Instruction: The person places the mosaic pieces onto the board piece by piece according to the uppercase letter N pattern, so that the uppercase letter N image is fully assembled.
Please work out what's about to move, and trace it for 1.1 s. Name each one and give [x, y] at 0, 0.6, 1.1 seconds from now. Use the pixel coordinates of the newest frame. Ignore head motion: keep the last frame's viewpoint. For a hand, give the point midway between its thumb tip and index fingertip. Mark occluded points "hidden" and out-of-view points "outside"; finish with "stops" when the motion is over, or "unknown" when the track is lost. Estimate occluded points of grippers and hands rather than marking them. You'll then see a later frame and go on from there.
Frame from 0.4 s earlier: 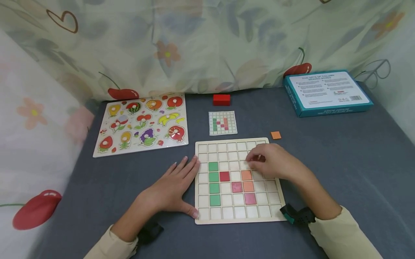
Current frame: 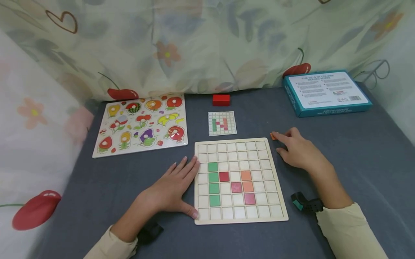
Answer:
orange square mosaic tile: [274, 137] [282, 152] [274, 152]
right hand: [272, 141] [276, 151] [272, 149]

